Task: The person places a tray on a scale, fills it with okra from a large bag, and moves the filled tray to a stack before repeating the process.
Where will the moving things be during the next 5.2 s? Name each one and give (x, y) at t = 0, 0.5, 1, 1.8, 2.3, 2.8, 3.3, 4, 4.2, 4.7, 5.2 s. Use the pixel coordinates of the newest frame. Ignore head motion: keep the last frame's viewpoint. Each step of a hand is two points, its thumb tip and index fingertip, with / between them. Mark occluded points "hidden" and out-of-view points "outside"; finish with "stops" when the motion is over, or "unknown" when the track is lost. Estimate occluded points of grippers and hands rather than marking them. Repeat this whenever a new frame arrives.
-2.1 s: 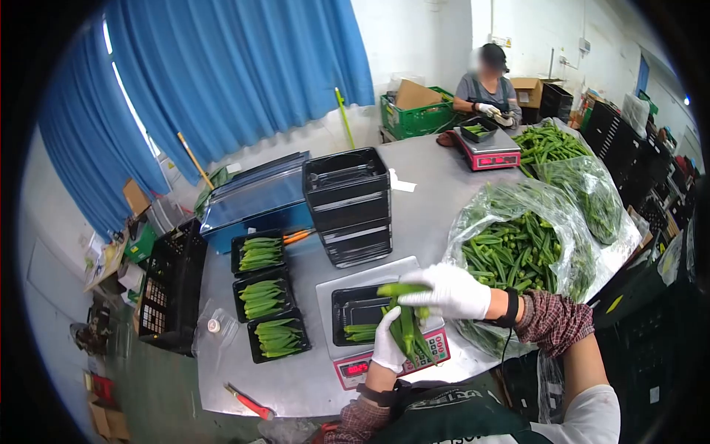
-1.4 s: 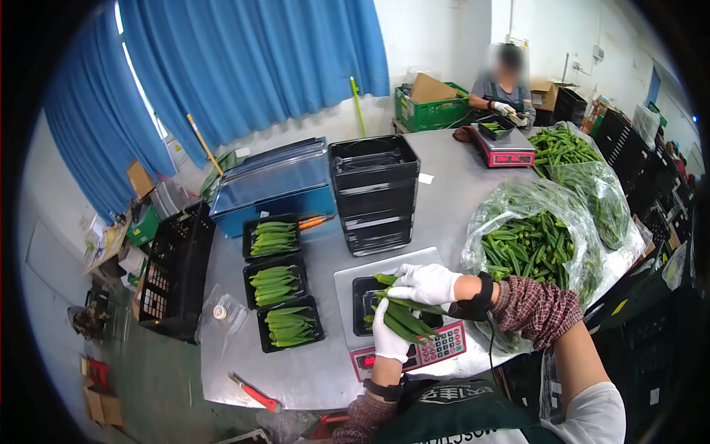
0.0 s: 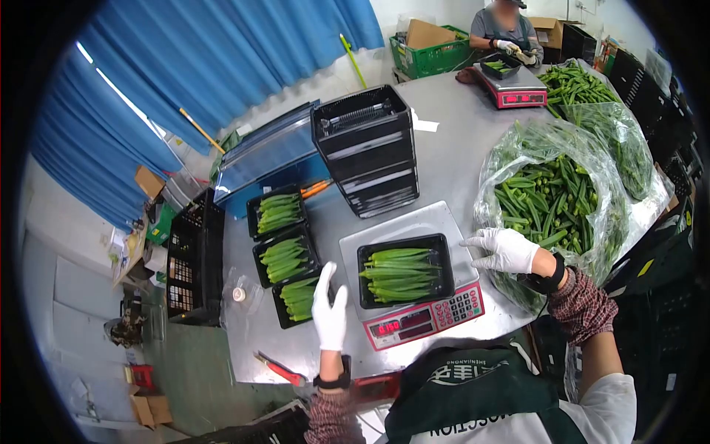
black plastic tray: (405, 271) (405, 271) (405, 271) (405, 271) (405, 271) (405, 271) (400, 271) (300, 299) stops
black plastic tray: (361, 115) (361, 115) (361, 115) (361, 115) (361, 115) (361, 115) (361, 115) (354, 112) (361, 90) (413, 262) (421, 260)
bunch of okra: (399, 274) (399, 274) (399, 274) (399, 274) (399, 274) (399, 274) (398, 273) (298, 300) stops
left hand: (344, 290)/(329, 266) (397, 290)/(390, 263) (398, 292)/(385, 261) (433, 271)/(433, 246) (354, 282)/(344, 256) (356, 297)/(343, 275) (361, 298)/(354, 284) (277, 323)/(270, 319) (273, 326)/(253, 324) (423, 298)/(411, 274) (475, 292)/(475, 267)
right hand: (476, 263)/(464, 242) (546, 188)/(543, 177) (517, 203)/(520, 204) (506, 193)/(508, 190) (527, 205)/(525, 196) (409, 253)/(397, 242) (441, 264)/(443, 251) (386, 127)/(385, 116) (383, 126)/(384, 117) (449, 301)/(446, 288) (532, 213)/(540, 196)

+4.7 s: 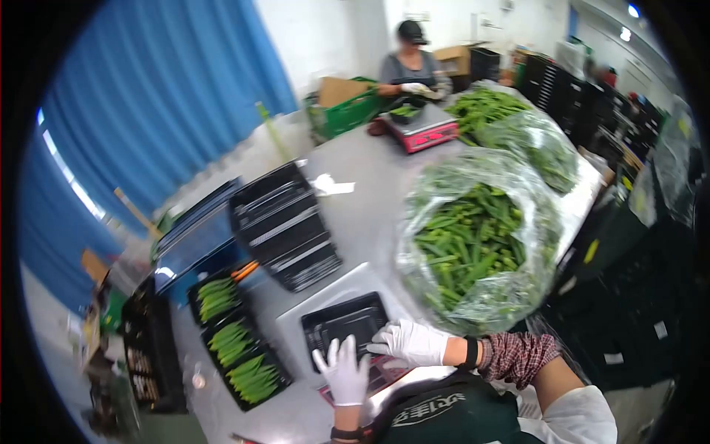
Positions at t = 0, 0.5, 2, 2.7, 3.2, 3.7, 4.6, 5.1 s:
bunch of okra: hidden hidden (424, 329) (422, 326) (432, 328) (373, 328) (356, 335) (330, 329)
left hand: (365, 358)/(348, 339) (410, 342)/(402, 322) (430, 319)/(435, 306) (407, 308)/(431, 301) (418, 310)/(437, 304) (362, 319)/(371, 301) (334, 330)/(345, 312) (328, 342)/(332, 325)
right hand: (389, 356)/(383, 345) (457, 248)/(462, 229) (441, 254)/(437, 247) (463, 260)/(457, 245) (455, 313)/(432, 311) (417, 318)/(418, 320) (373, 320)/(358, 314) (346, 340)/(328, 311)

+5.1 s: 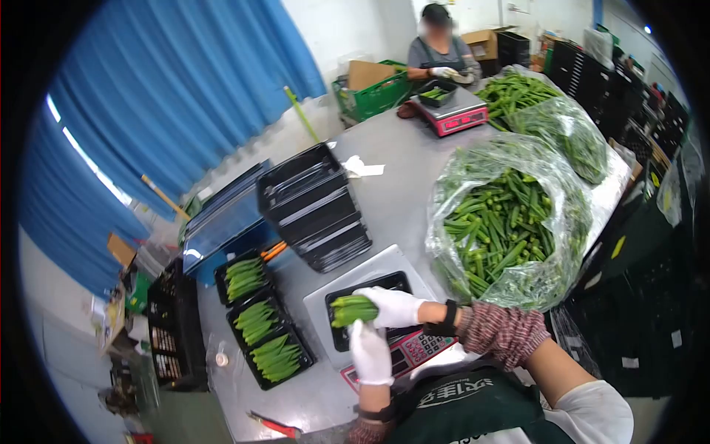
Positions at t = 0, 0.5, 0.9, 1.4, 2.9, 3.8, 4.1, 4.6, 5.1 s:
bunch of okra: (356, 310) (368, 318) (368, 318) (368, 318) (368, 318) (368, 318) (368, 318) (368, 318) hidden
bunch of okra: hidden hidden hidden hidden (450, 321) (438, 320) (424, 309) (414, 304) (354, 326)
left hand: (353, 322)/(358, 305) (377, 326)/(361, 307) (422, 321)/(416, 298) (459, 322)/(460, 298) (430, 296)/(458, 290) (420, 301)/(439, 285) (421, 301)/(429, 282) (407, 305)/(416, 293) (349, 327)/(327, 313)
right hand: (372, 321)/(355, 291) (451, 227)/(448, 221) (466, 243)/(452, 220) (458, 228)/(459, 226) (464, 290)/(439, 294) (453, 306)/(416, 304) (451, 277)/(448, 235) (423, 332)/(418, 281) (368, 334)/(344, 304)

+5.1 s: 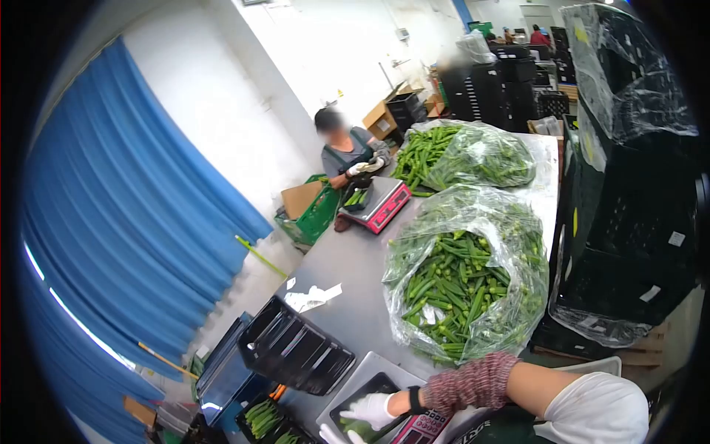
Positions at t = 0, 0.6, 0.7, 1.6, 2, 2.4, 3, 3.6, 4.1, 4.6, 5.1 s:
bunch of okra: (361, 427) (373, 415) stops
bunch of okra: hidden hidden hidden hidden hidden (473, 303) (445, 335) (427, 368) (417, 387) (411, 399) (386, 406)

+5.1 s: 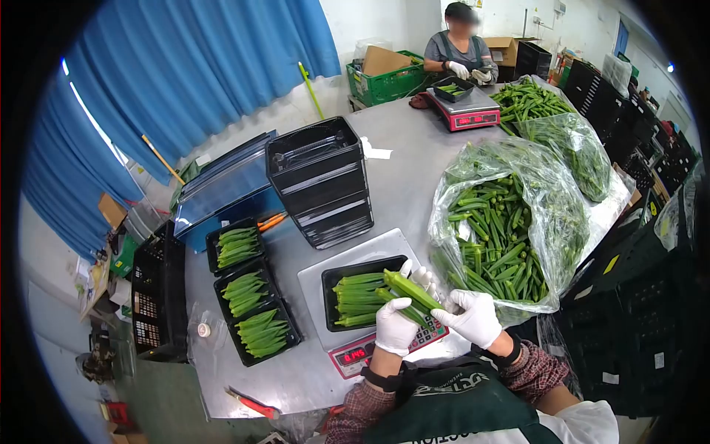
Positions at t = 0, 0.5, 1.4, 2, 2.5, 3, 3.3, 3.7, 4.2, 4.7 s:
bunch of okra: (410, 296) (415, 298) (421, 296) (415, 292) (410, 284) (405, 276) (354, 277) (359, 284) stops
left hand: (407, 302)/(410, 264) (398, 284)/(408, 267) (391, 282)/(412, 271) (396, 288)/(415, 276) (402, 285)/(395, 264) (327, 299)/(313, 278) (281, 326)/(267, 308) (309, 326)/(296, 306) (354, 320)/(323, 285) (343, 319)/(312, 288)
right hand: (434, 315)/(448, 312) (443, 305)/(444, 291) (505, 266)/(506, 258) (410, 305)/(424, 261) (440, 320)/(448, 269) (427, 296)/(420, 269) (382, 285)/(369, 262) (425, 264)/(415, 243) (419, 285)/(415, 264) (386, 292)/(384, 285)

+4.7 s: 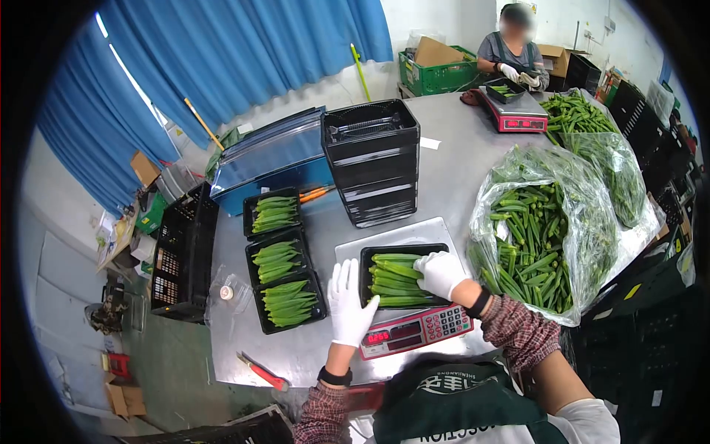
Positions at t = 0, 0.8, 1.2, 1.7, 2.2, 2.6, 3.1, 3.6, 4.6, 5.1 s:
black plastic tray: (405, 276) (401, 275) (281, 258) (273, 259) stops
black plastic tray: (371, 124) (371, 124) (371, 124) (371, 124) (366, 111) (396, 287) (403, 289) stops
bunch of okra: (397, 284) (395, 284) (277, 268) (267, 263) stops
bunch of okra: (397, 265) (395, 263) (274, 252) (264, 248) stops
single okra pod: hidden (352, 299) (250, 335) (267, 342) (289, 319) (399, 282) (401, 289) (419, 289) stops
left hand: (376, 298)/(352, 262) (368, 304)/(348, 283) (261, 325)/(247, 315) (274, 335)/(273, 323) (280, 315)/(297, 294) (394, 287)/(394, 266) (441, 306)/(444, 281) (499, 295)/(503, 268) (501, 275)/(509, 275) (499, 272)/(502, 267)
right hand: (422, 277)/(421, 270) (445, 282)/(452, 280) (313, 247)/(318, 244) (342, 172)/(327, 144) (390, 157)/(391, 148) (429, 325)/(425, 311) (520, 236)/(525, 232) (532, 234)/(535, 230) (516, 303)/(510, 290) (535, 283)/(534, 261)

